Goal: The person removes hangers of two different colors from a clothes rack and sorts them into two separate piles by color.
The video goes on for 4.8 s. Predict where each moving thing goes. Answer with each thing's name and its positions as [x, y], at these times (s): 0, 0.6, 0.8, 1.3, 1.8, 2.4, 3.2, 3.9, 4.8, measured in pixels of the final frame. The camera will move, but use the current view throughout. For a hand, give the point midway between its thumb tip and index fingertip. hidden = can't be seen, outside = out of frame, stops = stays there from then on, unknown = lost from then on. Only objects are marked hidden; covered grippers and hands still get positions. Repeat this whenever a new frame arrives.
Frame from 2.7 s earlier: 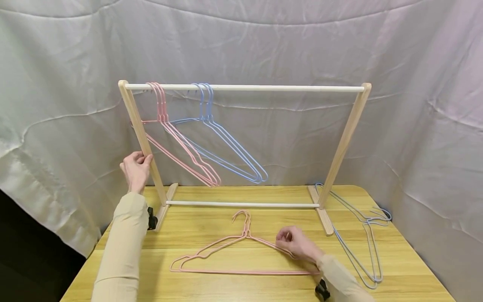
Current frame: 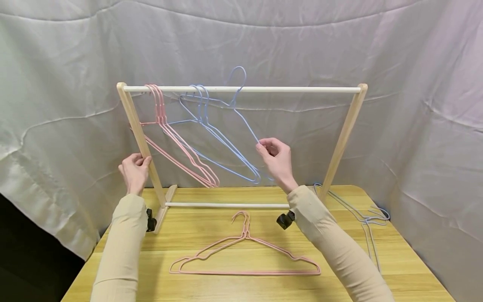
blue wire hanger: [229, 126] [244, 139] [256, 146] [291, 159] [328, 164] [366, 173] [393, 184] [367, 203] [358, 222]
right hand: [259, 145] [276, 164] [287, 172] [318, 189] [352, 202] [379, 214] [394, 225] [381, 232] [375, 240]

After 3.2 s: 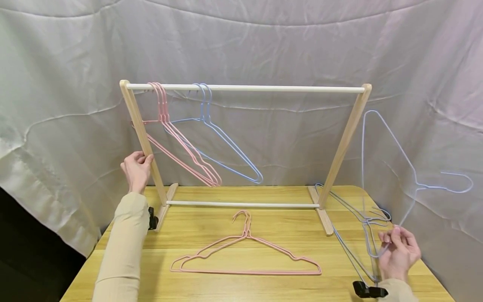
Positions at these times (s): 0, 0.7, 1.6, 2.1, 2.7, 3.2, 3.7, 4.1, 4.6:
blue wire hanger: [397, 185] [370, 204] [361, 223] stops
right hand: [396, 227] [383, 233] [376, 241] [374, 242] [378, 235] [316, 163] [240, 150] [239, 149] [245, 149]

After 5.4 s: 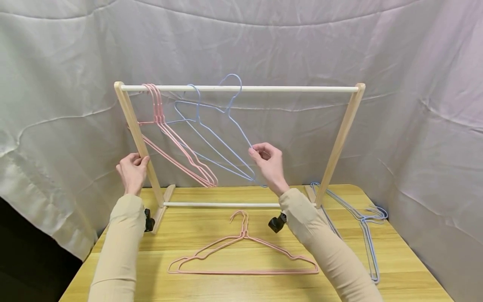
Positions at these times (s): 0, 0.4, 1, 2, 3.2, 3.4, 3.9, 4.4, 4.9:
blue wire hanger: [224, 131] [227, 138] [248, 152] [298, 170] [364, 177] [372, 180] [385, 185] [370, 205] [360, 216]
right hand: [251, 150] [256, 158] [277, 177] [321, 199] [371, 215] [376, 218] [384, 222] [381, 230] [375, 237]

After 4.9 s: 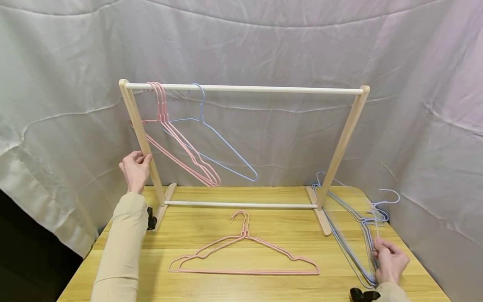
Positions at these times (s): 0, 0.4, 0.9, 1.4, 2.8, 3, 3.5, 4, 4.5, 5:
blue wire hanger: [361, 218] [358, 222] stops
right hand: [376, 239] [373, 241] [372, 242] [368, 245] [247, 152] [233, 149] [231, 150] [234, 151] [237, 152] [243, 157]

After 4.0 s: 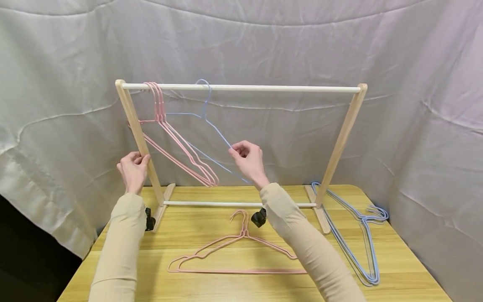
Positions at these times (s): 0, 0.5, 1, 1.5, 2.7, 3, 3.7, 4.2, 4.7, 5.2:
blue wire hanger: [207, 136] [208, 133] [212, 137] [224, 146] [265, 160] [281, 164] [324, 172] [349, 176] [371, 182] [383, 186]
right hand: [232, 151] [235, 151] [241, 156] [253, 167] [289, 188] [304, 194] [342, 206] [361, 213] [375, 219] [383, 224]

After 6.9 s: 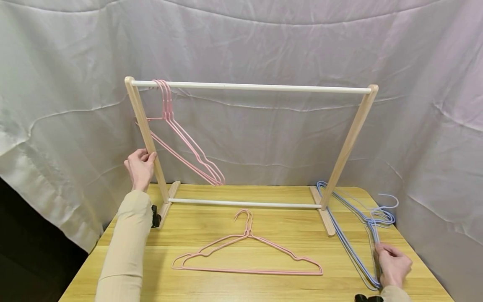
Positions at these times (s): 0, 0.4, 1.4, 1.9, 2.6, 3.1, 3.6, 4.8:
pink wire hanger: [179, 141] [179, 141] [179, 141] [179, 141] [179, 141] [179, 141] [179, 141] [184, 131]
right hand: [378, 243] [376, 244] [374, 243] [341, 207] [244, 164] [206, 152] [199, 150] [209, 143]

